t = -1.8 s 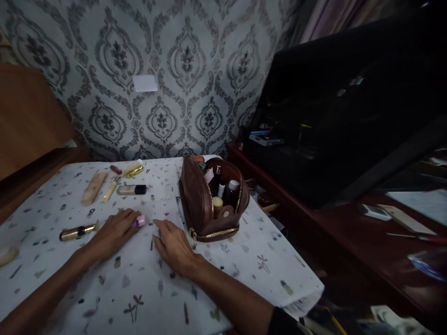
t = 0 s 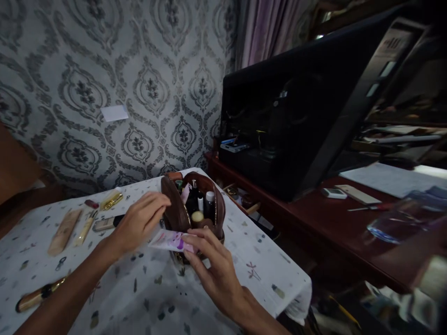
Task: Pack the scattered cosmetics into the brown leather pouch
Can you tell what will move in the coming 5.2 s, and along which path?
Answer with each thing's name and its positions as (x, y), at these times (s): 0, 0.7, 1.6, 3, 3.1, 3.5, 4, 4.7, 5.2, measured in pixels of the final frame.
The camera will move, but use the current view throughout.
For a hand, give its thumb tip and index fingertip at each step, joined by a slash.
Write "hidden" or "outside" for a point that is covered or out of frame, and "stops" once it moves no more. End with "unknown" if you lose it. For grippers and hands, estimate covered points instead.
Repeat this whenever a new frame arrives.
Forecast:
white and pink cosmetic tube: (171, 242) (209, 190) hidden hidden hidden hidden hidden hidden hidden
small jar with cream lid: hidden hidden hidden hidden hidden hidden outside outside (56, 278)
brown leather pouch: (193, 210) (195, 219) (195, 220) (194, 216) stops
left hand: (164, 207)/(173, 207) (174, 192)/(177, 188) (173, 196)/(178, 186) unknown
right hand: (188, 251)/(179, 240) (217, 191)/(207, 188) (186, 197)/(180, 194) (148, 298)/(143, 295) (145, 292)/(140, 291) (132, 272)/(126, 272) (125, 274)/(127, 274) (132, 277)/(127, 278) (138, 280)/(124, 280)

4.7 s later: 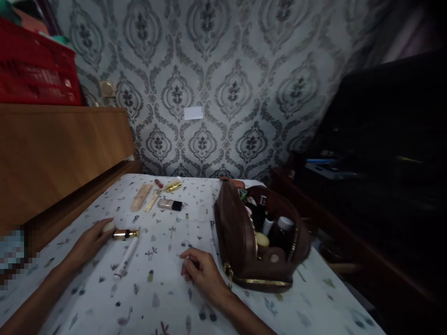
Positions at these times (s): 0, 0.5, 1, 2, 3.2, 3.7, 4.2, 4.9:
small jar with cream lid: (108, 228) (131, 229) (151, 230) (182, 249) (192, 252) (193, 248) (186, 257) (186, 257)
right hand: (182, 262)/(178, 260) (185, 267)/(174, 260) (184, 266)/(175, 261) (187, 260)/(184, 245) (189, 257)/(187, 243) (189, 255)/(188, 242) (180, 268)/(185, 249) (179, 267)/(186, 251)

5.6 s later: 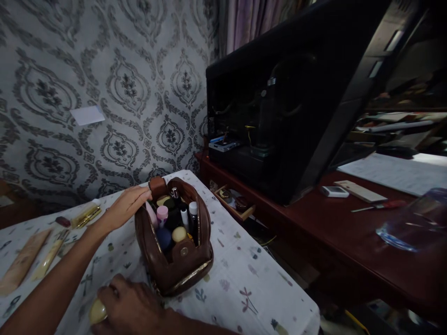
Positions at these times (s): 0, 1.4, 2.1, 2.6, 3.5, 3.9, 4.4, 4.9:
small jar with cream lid: (98, 312) (132, 280) (193, 233) (182, 220) (163, 188) (164, 191) (164, 193) (164, 196)
brown leather pouch: (175, 238) (176, 220) (173, 234) (172, 239) stops
left hand: (151, 192)/(152, 202) (162, 202)/(161, 209) (159, 201)/(160, 208) (158, 201)/(161, 208) (158, 201)/(159, 209) (158, 201)/(164, 206) (158, 199)/(165, 200) (146, 189)/(157, 192)
right hand: outside/(101, 298) (112, 303)/(116, 270) (179, 237)/(180, 225) (174, 225)/(167, 209) (157, 188)/(158, 187) (156, 192)/(156, 190) (159, 192)/(159, 191) (166, 200)/(164, 199)

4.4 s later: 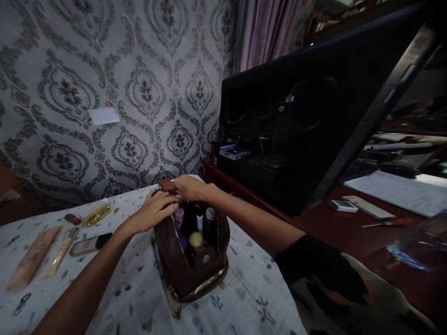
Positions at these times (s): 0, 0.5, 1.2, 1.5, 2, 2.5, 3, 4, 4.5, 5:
beige tube with white cap: (96, 211) (96, 211) (96, 211) (96, 211) (96, 211) (103, 207) (107, 212) (136, 215) (141, 224) (139, 234)
left hand: (177, 203)/(181, 204) (168, 193)/(175, 196) (171, 194)/(176, 191) (159, 205)/(163, 192) (96, 215)/(93, 210) (104, 217)/(111, 210) (96, 221)/(105, 217) (132, 220)/(134, 213) (141, 228)/(136, 224) (126, 249)/(134, 234)
right hand: (176, 196)/(174, 195) (184, 205)/(180, 203) (178, 200)/(172, 193) (166, 205)/(164, 199) (162, 223)/(152, 217) (129, 310)/(111, 313) (116, 318)/(101, 323) (121, 326)/(119, 333) (122, 324)/(119, 331) (129, 309)/(119, 291)

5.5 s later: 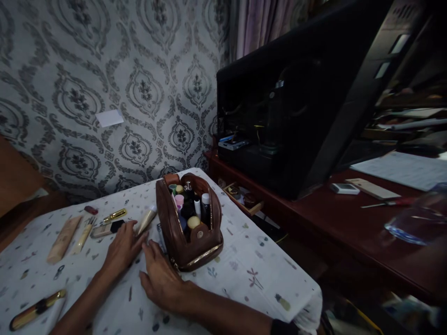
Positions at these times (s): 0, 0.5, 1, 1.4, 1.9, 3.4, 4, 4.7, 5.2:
beige tube with white cap: (145, 221) (146, 224) (136, 250) (130, 250) (144, 212) hidden hidden hidden hidden
left hand: (144, 234)/(139, 225) (147, 228)/(148, 223) (136, 239)/(138, 235) (129, 231)/(132, 237) (136, 186)/(153, 197) (170, 196)/(175, 192) (167, 187)/(169, 179) unknown
right hand: (141, 276)/(141, 242) (140, 273)/(148, 236) (142, 267)/(137, 239) (141, 256)/(133, 239) (163, 225)/(153, 203) (174, 186)/(170, 184) (173, 186)/(175, 191) (169, 174)/(173, 181) (121, 289)/(129, 300)

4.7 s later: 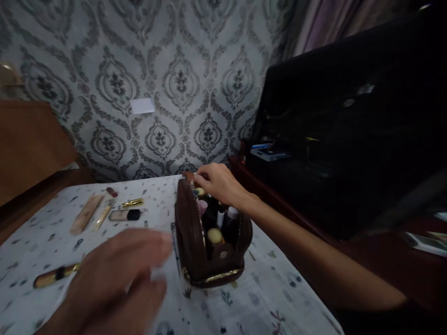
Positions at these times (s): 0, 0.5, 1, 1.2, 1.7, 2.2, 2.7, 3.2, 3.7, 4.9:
foundation bottle with black cap: (125, 215) (125, 215) (125, 215) (125, 215) (128, 219) (125, 228) (127, 233) (124, 246) (130, 253) (135, 255)
right hand: (197, 177)/(199, 186) (132, 295)/(137, 308) (113, 279)/(107, 293) (117, 278)/(111, 288) (116, 284)/(112, 292) (117, 284)/(114, 294) (117, 282)/(110, 291) (127, 264)/(124, 270) (138, 251)/(145, 238) unknown

